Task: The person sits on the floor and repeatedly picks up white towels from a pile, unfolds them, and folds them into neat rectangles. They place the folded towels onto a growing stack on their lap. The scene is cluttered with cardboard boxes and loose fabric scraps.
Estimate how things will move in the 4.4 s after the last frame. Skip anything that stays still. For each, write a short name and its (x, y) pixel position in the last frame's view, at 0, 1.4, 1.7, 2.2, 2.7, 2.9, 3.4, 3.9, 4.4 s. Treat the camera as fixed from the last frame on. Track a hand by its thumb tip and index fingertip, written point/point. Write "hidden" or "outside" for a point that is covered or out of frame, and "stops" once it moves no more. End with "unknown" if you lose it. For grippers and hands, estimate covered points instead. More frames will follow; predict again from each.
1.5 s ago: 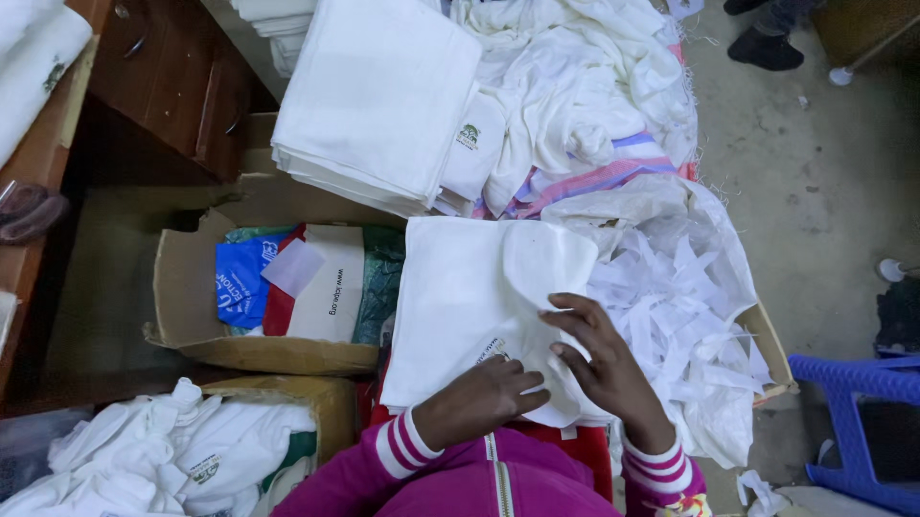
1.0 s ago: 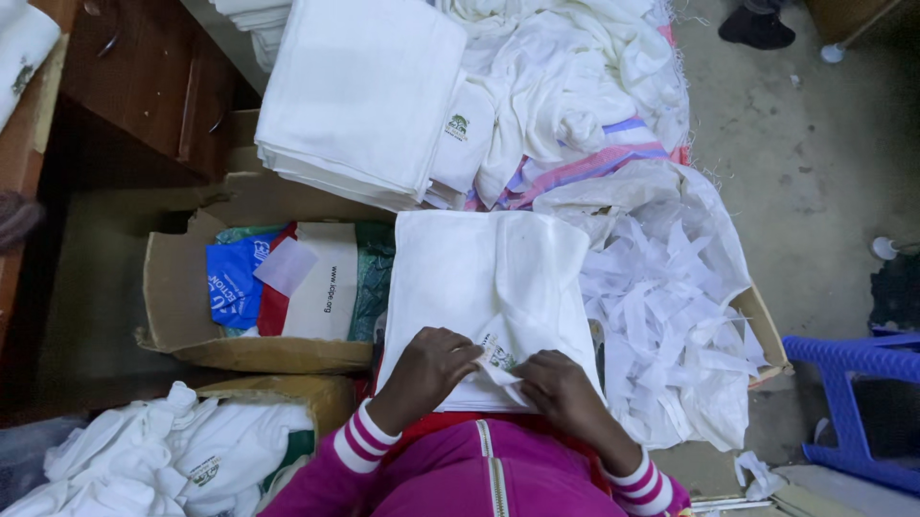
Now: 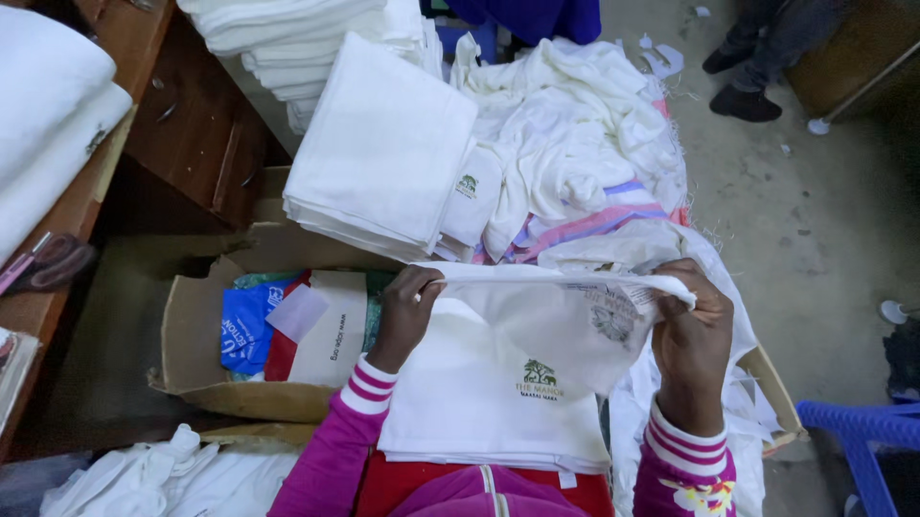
small white towel with green tree logo: (553, 309) (499, 329) (510, 231) (492, 335) (487, 343) stops
left hand: (444, 288)/(445, 287) (379, 336)/(386, 332) (369, 226)/(376, 219) (391, 401)/(399, 388) (392, 436)/(396, 431) (388, 456)/(391, 455) (506, 412)/(517, 390) (510, 424)/(517, 388) (494, 419)/(498, 393)
right hand: (655, 294)/(647, 291) (608, 343)/(602, 338) (639, 217)/(643, 222) (613, 406)/(602, 391) (610, 446)/(591, 434) (613, 460)/(590, 447) (517, 397)/(497, 364) (561, 371)/(553, 335) (535, 407)/(531, 367)

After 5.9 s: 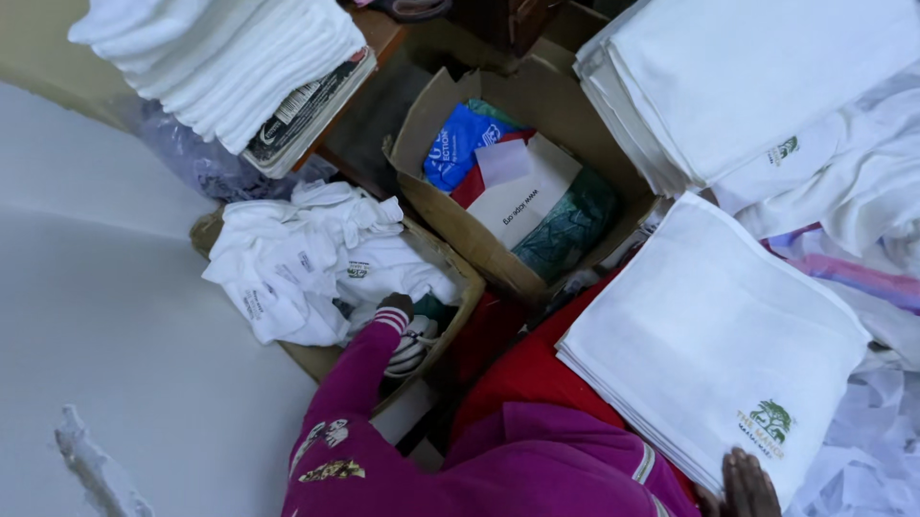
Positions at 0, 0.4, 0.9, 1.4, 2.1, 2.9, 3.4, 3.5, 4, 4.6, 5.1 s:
larger white towel with green tree logo: (395, 270) (395, 270) (424, 290) (520, 254) (744, 235) (783, 342) outside (901, 157) (765, 206) (751, 164) (725, 159)
left hand: (447, 334)/(429, 291) (430, 301)/(435, 299) (452, 281)/(446, 254) (501, 208)/(506, 201) (675, 361)/(698, 347) (646, 225)/(647, 231) outside outside (510, 73)/(521, 46) (769, 35)/(772, 28) (544, 36)/(538, 26)
right hand: (691, 487)/(726, 454) (697, 484)/(732, 447) (740, 445)/(738, 436) (726, 419)/(720, 409) (719, 289)/(764, 251) outside outside outside outside (867, 249)/(878, 233) outside

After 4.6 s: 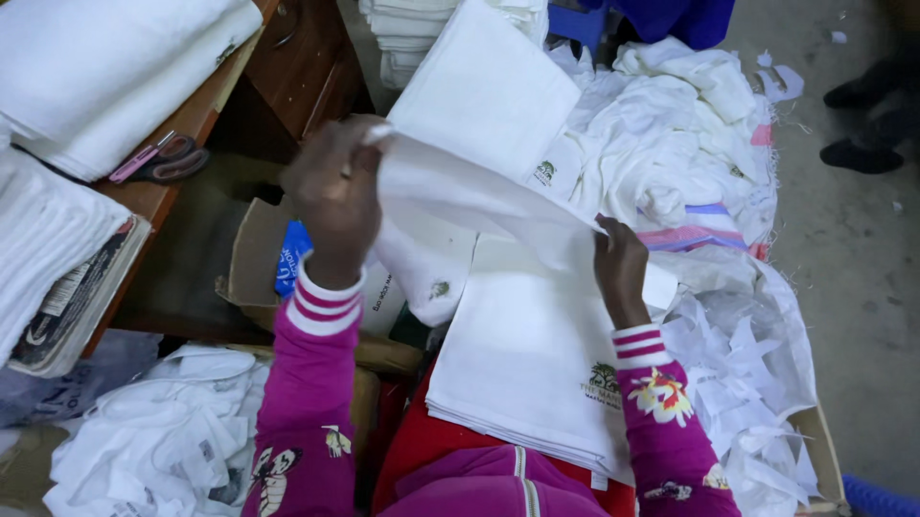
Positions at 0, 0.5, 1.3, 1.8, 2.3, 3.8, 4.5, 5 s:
larger white towel with green tree logo: (474, 213) (462, 214) (539, 351) (546, 365) (533, 284) (492, 307) (576, 147) (550, 365)
left hand: (396, 149)/(402, 141) (262, 182)/(260, 174) (555, 332)/(563, 326) (551, 333)/(570, 317) (492, 232)/(504, 221) (420, 243)/(435, 238) (421, 87)/(407, 89) (423, 400)/(436, 409)
right hand: (595, 235)/(594, 223) (699, 214)/(700, 210) (564, 322)/(567, 312) (558, 338)/(554, 326) (554, 361)/(562, 333) (546, 378)/(566, 377) (763, 149)/(789, 151) (673, 509)/(673, 501)

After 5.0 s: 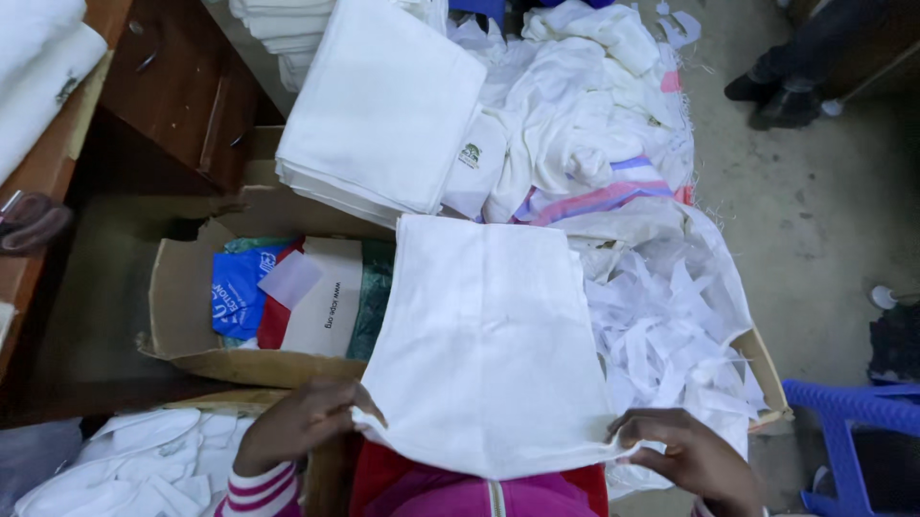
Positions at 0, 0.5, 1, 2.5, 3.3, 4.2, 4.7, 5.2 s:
larger white towel with green tree logo: (489, 352) (487, 329) (483, 307) (477, 291) (497, 344) (485, 313) (339, 315) outside
left hand: (362, 420)/(380, 424) (367, 270)/(369, 274) (396, 322)/(395, 315) (361, 315)/(369, 302) (459, 294)/(466, 285) (451, 370)/(486, 403) (238, 375)/(237, 326) outside
right hand: (626, 465)/(626, 457) (610, 310)/(618, 298) (586, 340)/(585, 335) (587, 349)/(578, 337) (553, 325)/(565, 326) (535, 306)/(521, 296) (383, 368)/(397, 342) (298, 343)/(286, 301)

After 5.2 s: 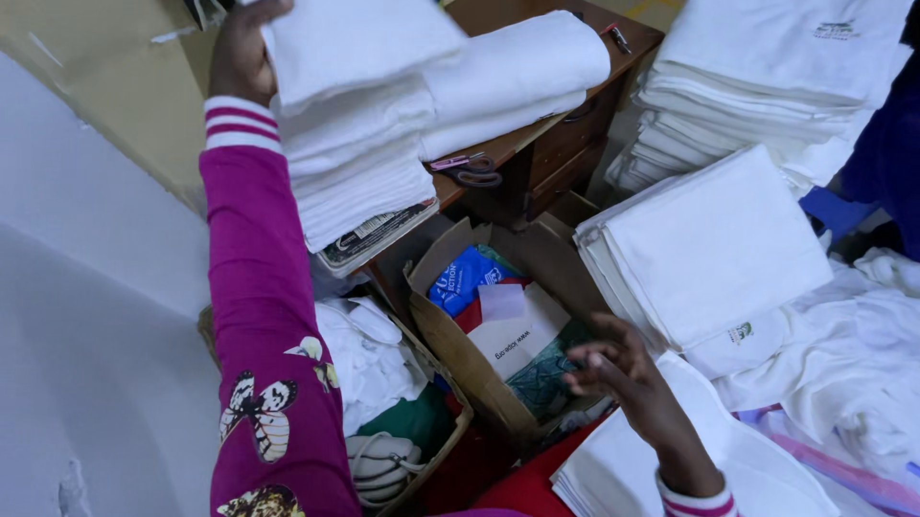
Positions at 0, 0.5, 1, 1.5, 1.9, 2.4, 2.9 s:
larger white towel with green tree logo: (359, 43) (328, 78) (325, 104) (319, 157) stops
left hand: (302, 25)/(308, 6) (279, 111)/(272, 86) (279, 146)/(260, 131) (397, 109)/(389, 59) (383, 149)/(386, 152) (420, 379)/(419, 376) (352, 327)/(351, 331)
right hand: (599, 367)/(597, 331) (727, 471)/(722, 457) (678, 471)/(666, 458) (636, 481)/(636, 472) (603, 489)/(613, 462) (582, 511)/(585, 465) (593, 501)/(587, 463)

